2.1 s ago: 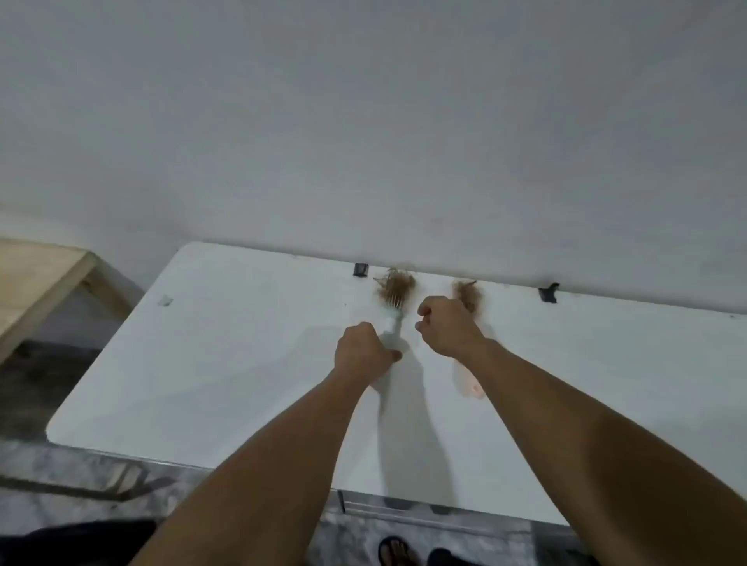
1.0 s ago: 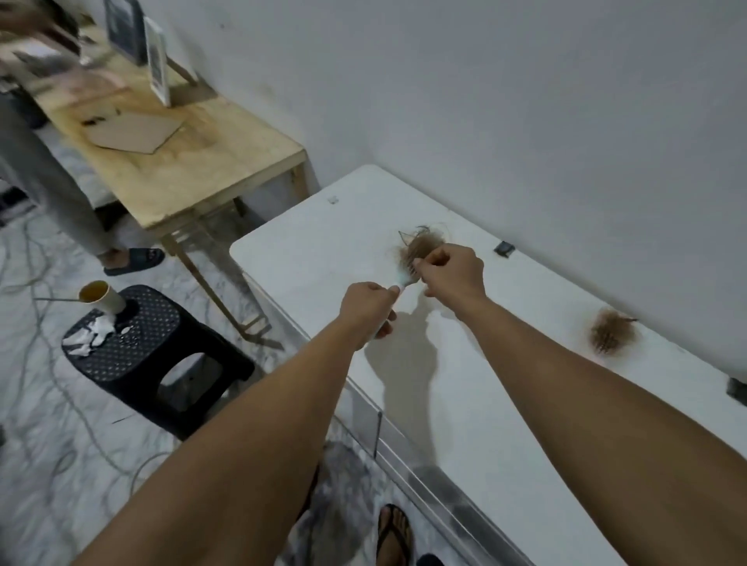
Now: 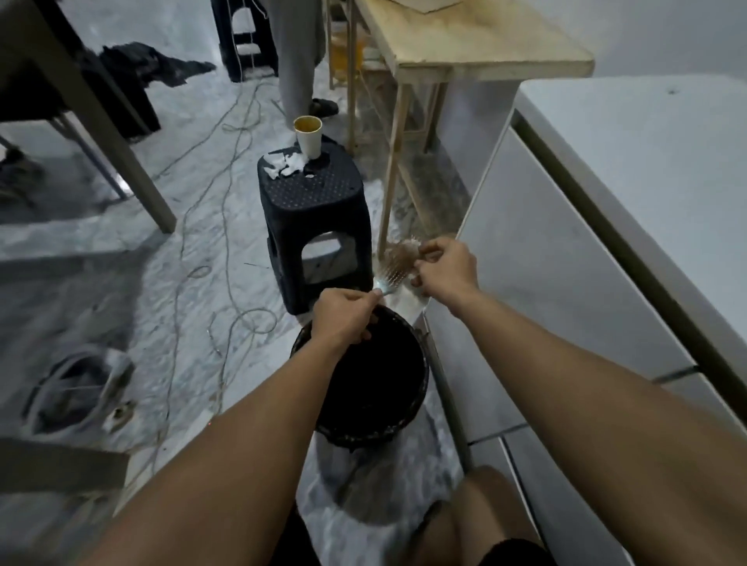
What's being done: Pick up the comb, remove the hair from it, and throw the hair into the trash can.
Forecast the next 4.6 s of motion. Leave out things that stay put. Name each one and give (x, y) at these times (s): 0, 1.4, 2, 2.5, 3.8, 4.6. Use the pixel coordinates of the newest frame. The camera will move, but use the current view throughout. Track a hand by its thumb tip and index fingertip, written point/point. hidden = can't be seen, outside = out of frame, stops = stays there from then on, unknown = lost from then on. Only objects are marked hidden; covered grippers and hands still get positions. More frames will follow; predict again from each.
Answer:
pale green hairbrush: (383, 288) (344, 363) (340, 359) (341, 357) (342, 364) (322, 358)
clump of brown hair: (400, 259) (350, 347) (353, 346) (344, 343) (351, 351) (336, 349)
left hand: (381, 288)/(381, 306) (353, 354)/(342, 380) (346, 346)/(336, 376) (354, 348)/(340, 376) (366, 363)/(339, 384) (338, 357)/(316, 378)
right hand: (414, 267)/(413, 254) (364, 354)/(375, 344) (385, 346)/(393, 340) (365, 352)/(367, 351) (362, 358)/(363, 348) (399, 350)/(394, 343)

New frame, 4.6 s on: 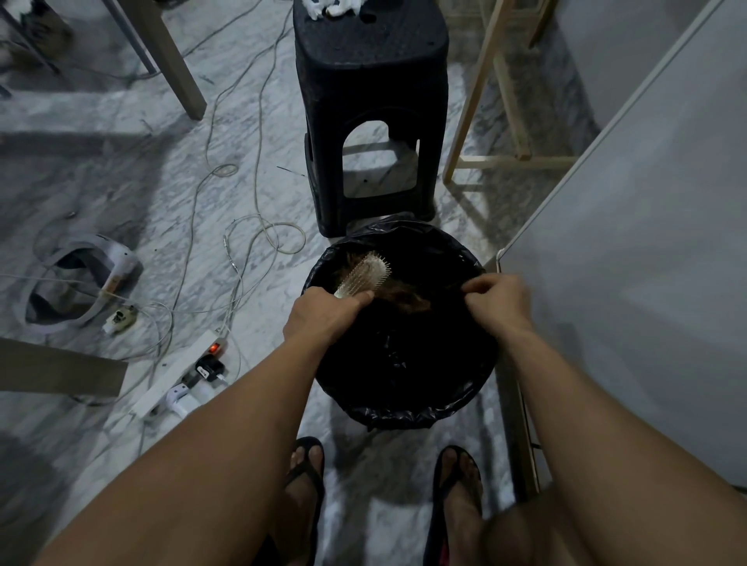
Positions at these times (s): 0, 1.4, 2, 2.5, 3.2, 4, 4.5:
pale green hairbrush: (351, 288) (383, 286) (374, 282) (365, 290) (377, 293) (357, 282) (366, 279)
clump of brown hair: (373, 280) (388, 262) (383, 257) (368, 263) (385, 268) (361, 254) (370, 251)
left hand: (374, 291)/(339, 315) (392, 271)/(377, 311) (374, 270)/(369, 306) (367, 277)/(357, 314) (378, 279)/(368, 316) (359, 265)/(357, 307) (364, 260)/(360, 304)
right hand: (470, 297)/(461, 286) (419, 304)/(409, 280) (415, 305)/(416, 323) (439, 327)/(443, 316) (421, 289)/(424, 310) (432, 338)/(435, 327) (404, 295)/(404, 313)

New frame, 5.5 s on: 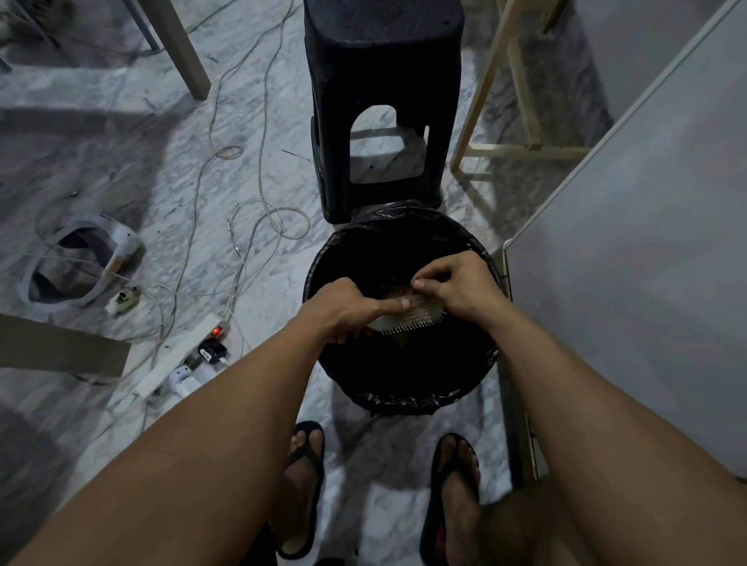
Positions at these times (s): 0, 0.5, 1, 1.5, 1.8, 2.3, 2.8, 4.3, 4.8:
pale green hairbrush: (386, 321) (368, 331) (371, 324) (378, 325) (378, 313) (377, 314) (373, 306) (383, 278) (379, 272)
clump of brown hair: (409, 299) (456, 288) (429, 299) (400, 310) (418, 289) (400, 294) (427, 276) hidden (423, 280)
left hand: (413, 303)/(366, 330) (389, 322)/(343, 337) (392, 310)/(347, 331) (386, 336)/(358, 338) (388, 322)/(360, 332) (405, 302)/(360, 327) (398, 291)/(355, 323) (387, 278)/(374, 307) (385, 271)/(372, 297)
right hand: (414, 284)/(411, 282) (490, 255)/(487, 253) (446, 300)/(434, 274) (399, 302)/(391, 297) (431, 273)/(425, 272) (407, 288)/(401, 283) (443, 269)/(437, 266) (411, 264)/(408, 261) (433, 268)/(425, 270)

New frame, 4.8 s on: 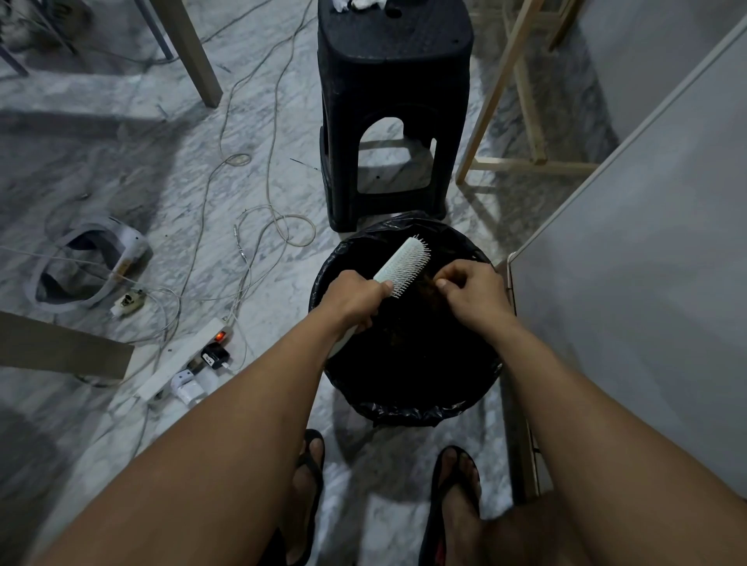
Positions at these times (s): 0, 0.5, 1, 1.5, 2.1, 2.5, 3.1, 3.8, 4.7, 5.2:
pale green hairbrush: (386, 282) (391, 281) (372, 264) (392, 281) (366, 287) (389, 290) (395, 281) (395, 276) (393, 289) (373, 291)
clump of brown hair: (430, 292) (421, 305) (413, 317) (400, 341) (400, 341) hidden hidden hidden hidden hidden
left hand: (392, 282)/(379, 307) (407, 273)/(389, 307) (380, 255)/(375, 287) (385, 283)/(383, 311) (359, 291)/(349, 307) (374, 302)/(384, 310) (388, 296)/(393, 284) (394, 294)/(390, 276) (387, 303)/(394, 295) (367, 298)/(368, 308)
right hand: (439, 280)/(432, 281) (424, 299)/(430, 290) (423, 331)/(412, 328) (429, 282)/(442, 248) (466, 255)/(456, 262) (424, 280)/(432, 270) (423, 289)/(419, 284) (405, 288)/(409, 290) (423, 272)/(420, 279) (458, 297)/(453, 286)

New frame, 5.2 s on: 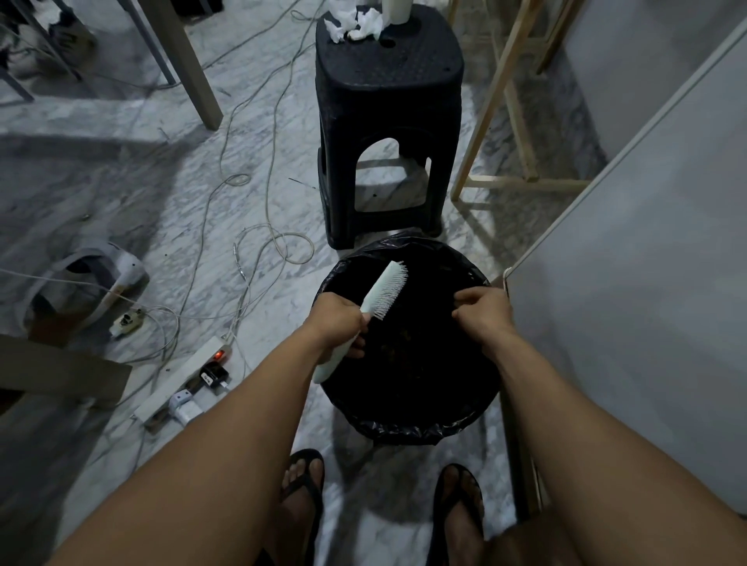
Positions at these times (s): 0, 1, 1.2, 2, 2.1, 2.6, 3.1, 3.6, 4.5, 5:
pale green hairbrush: (371, 309) (400, 312) (398, 301) (461, 11) outside hidden hidden outside (412, 282) (372, 254)
left hand: (365, 317)/(366, 326) (395, 318)/(400, 333) (402, 318)/(398, 323) (439, 61)/(411, 9) outside unknown
right hand: (455, 314)/(450, 303) (435, 276)/(438, 265) (440, 259)/(441, 259) outside outside unknown

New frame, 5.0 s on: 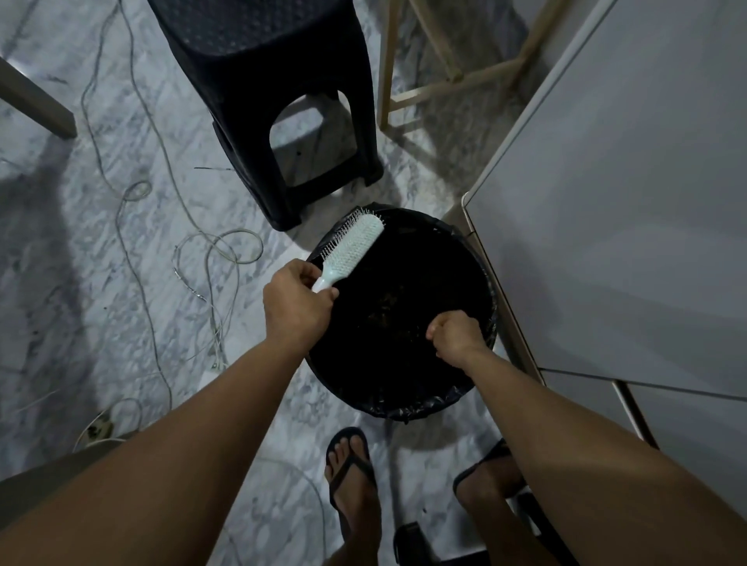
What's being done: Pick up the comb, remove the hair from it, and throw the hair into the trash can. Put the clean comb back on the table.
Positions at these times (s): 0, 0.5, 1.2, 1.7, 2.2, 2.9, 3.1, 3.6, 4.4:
pale green hairbrush: (337, 264) (352, 279) (352, 260) (461, 156) hidden hidden hidden hidden hidden
left hand: (335, 287)/(322, 274) (342, 301)/(340, 289) (339, 288)/(334, 270) (436, 222)/(420, 179) unknown
right hand: (439, 332)/(426, 340) (431, 313)/(434, 293) (413, 303)/(405, 269) (598, 67)/(590, 53) unknown

